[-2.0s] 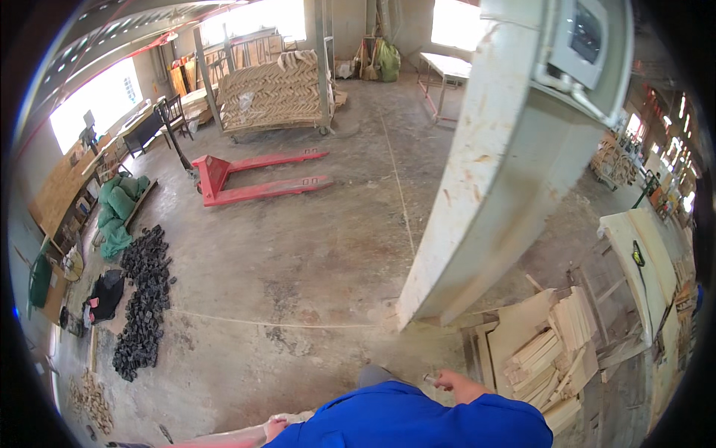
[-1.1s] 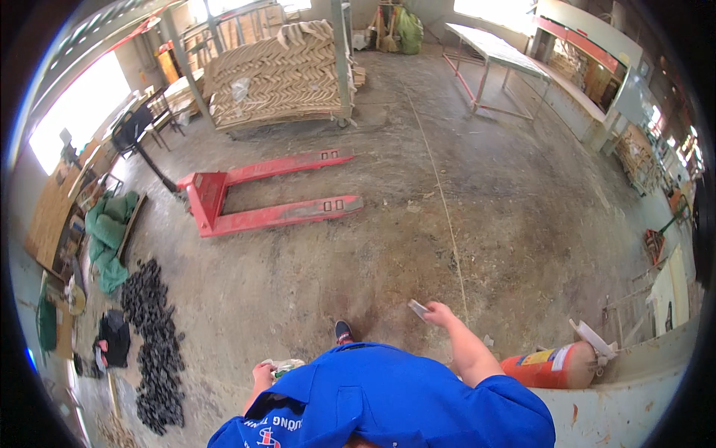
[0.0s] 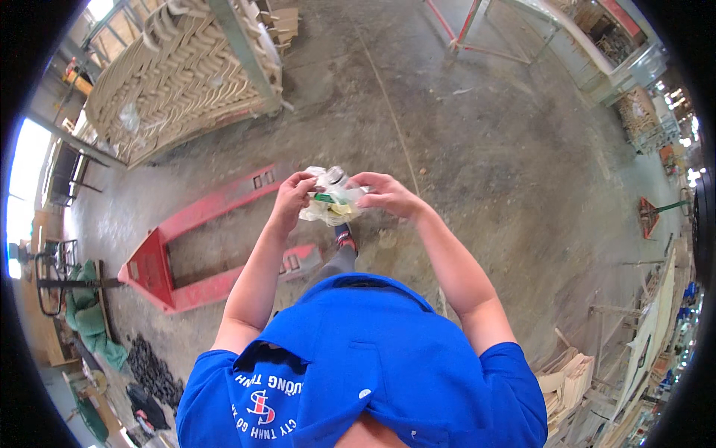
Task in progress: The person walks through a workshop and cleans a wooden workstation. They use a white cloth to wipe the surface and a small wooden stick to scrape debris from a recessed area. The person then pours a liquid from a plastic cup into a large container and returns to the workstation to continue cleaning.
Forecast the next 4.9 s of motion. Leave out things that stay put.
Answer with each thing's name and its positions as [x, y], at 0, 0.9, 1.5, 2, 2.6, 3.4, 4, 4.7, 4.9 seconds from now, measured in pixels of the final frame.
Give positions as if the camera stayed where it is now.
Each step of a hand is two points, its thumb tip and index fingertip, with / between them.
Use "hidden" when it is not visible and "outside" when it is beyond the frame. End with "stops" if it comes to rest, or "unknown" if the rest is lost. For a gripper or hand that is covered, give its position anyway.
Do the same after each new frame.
clear plastic bag of trash: [331, 200] [380, 36] outside outside outside outside outside outside outside
small clear plastic packet: [339, 180] [397, 28] hidden hidden hidden hidden hidden hidden hidden
left hand: [314, 180]/[316, 177] [378, 3]/[377, 6] outside outside outside outside outside outside outside
right hand: [360, 204]/[348, 188] [404, 33]/[405, 29] outside outside outside outside outside outside outside

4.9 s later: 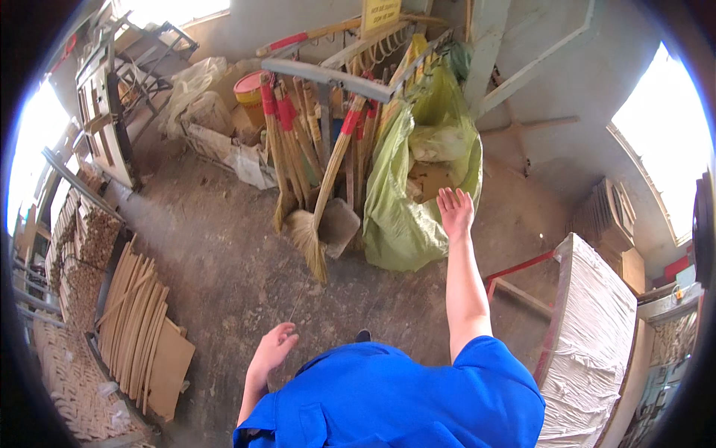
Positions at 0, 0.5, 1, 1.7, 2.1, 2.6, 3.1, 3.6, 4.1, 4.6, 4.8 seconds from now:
left hand: [295, 338]/[291, 326] [261, 369]/[257, 358] [276, 369]/[270, 363] outside/[243, 442] outside outside outside unknown
right hand: [468, 191]/[456, 186] [441, 189]/[437, 182] [353, 179]/[350, 184] [258, 321]/[262, 317] [227, 372]/[230, 369] outside outside outside outside unknown

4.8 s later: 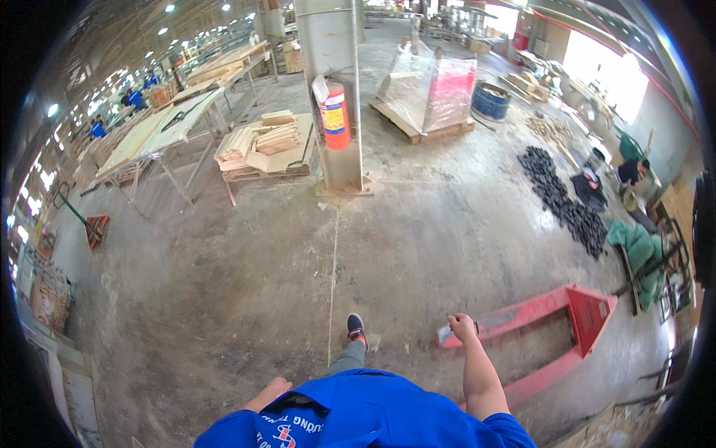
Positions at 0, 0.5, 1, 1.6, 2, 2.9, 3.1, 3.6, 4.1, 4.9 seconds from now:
left hand: [299, 383]/[295, 384] [354, 207]/[352, 209] [384, 164]/[384, 166] [391, 95]/[392, 96] [377, 93]/[376, 95] [343, 59]/[342, 60] [343, 63]/[342, 65] [332, 61]/[330, 63] [334, 47]/[334, 47] [323, 43]/[323, 44]
right hand: [455, 319]/[457, 325] [453, 299]/[453, 299] [477, 166]/[478, 168] [456, 134]/[456, 135] [429, 91]/[430, 93] [391, 77]/[392, 79] [380, 66]/[380, 68] [369, 57]/[371, 58] [365, 54]/[366, 54] [351, 45]/[352, 46]

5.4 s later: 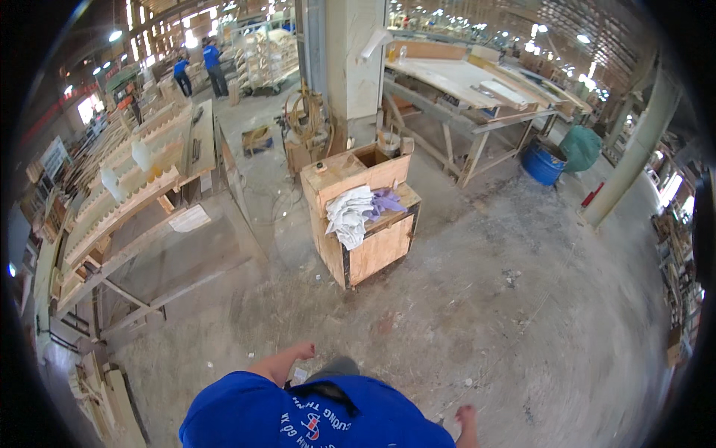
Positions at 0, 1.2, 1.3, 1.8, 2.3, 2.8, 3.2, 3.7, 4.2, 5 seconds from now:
left hand: [320, 356]/[320, 352] [351, 219]/[349, 222] [354, 212]/[354, 215] [375, 179]/[375, 182] [380, 209]/[379, 213] [390, 212]/[378, 213] [386, 195]/[385, 199] [382, 198]/[381, 199] [385, 200]/[383, 203] [392, 190]/[388, 193]
right hand: [460, 406]/[459, 409] [414, 136]/[414, 137] [404, 133]/[404, 134] [390, 133]/[390, 134] [400, 125]/[404, 127] [409, 119]/[412, 122] [402, 138]/[400, 139] [398, 128]/[400, 129] stops

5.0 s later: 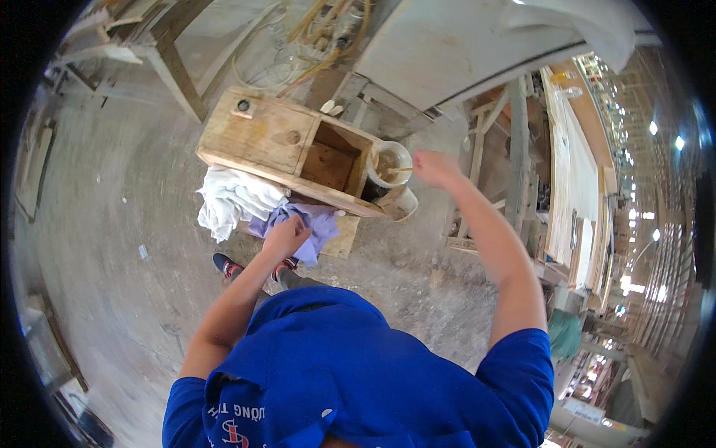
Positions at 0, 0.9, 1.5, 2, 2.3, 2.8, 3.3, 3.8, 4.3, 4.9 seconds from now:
thin wooden stick: [401, 170] [381, 177] [373, 144] [377, 163] [377, 167] [376, 164] [384, 177] [382, 170] [372, 162] [378, 166]
flat wooden spatula: [375, 160] [371, 150] [425, 165] [428, 167] [431, 165] [427, 166] [419, 178] [421, 181] [421, 174] [414, 177]
left hand: [307, 230]/[300, 225] [365, 178]/[363, 173] [366, 162]/[358, 159] [372, 151]/[362, 149] [368, 162]/[360, 162] [366, 162]/[360, 159] [377, 171]/[370, 168] [369, 165]/[363, 163] [365, 157]/[363, 151] [372, 156]/[369, 156]
right hand: [418, 166]/[419, 165] [376, 156]/[375, 149] [429, 159]/[431, 154] [435, 161]/[440, 159] [442, 158]/[446, 159] [434, 164]/[439, 160] [423, 175]/[429, 171] [427, 181]/[433, 178] [427, 174]/[434, 172] [423, 173]/[428, 172]

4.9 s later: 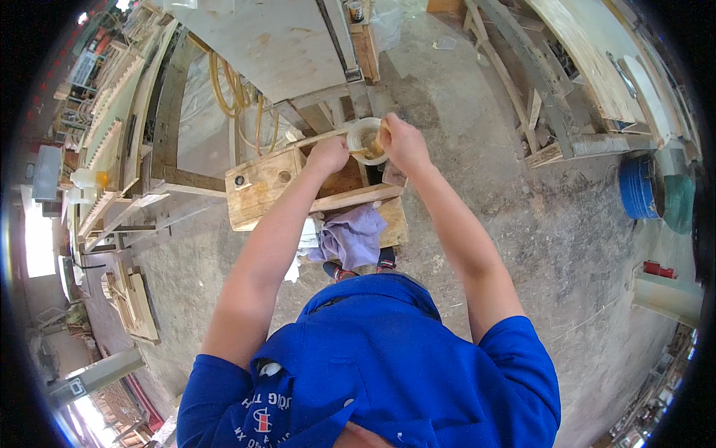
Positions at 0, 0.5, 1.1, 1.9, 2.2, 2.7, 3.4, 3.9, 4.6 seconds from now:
white cloth: [302, 246] [302, 246] [282, 247] [280, 253] [263, 271] [282, 260] [252, 308] [234, 298] [194, 274]
left hand: [345, 149]/[345, 149] [294, 148]/[293, 142] [280, 245]/[282, 244] [283, 270]/[285, 268] [249, 281]/[251, 279] [271, 280]/[277, 284] [246, 331]/[255, 326] [212, 296]/[222, 286] [136, 265]/[142, 260]
right hand: [385, 130]/[389, 126] [379, 134]/[383, 125] [306, 247]/[305, 240] [285, 271]/[283, 247] [291, 253]/[290, 242] [283, 240]/[290, 237] [299, 246]/[298, 239] [251, 276]/[250, 264] [250, 272]/[251, 265]

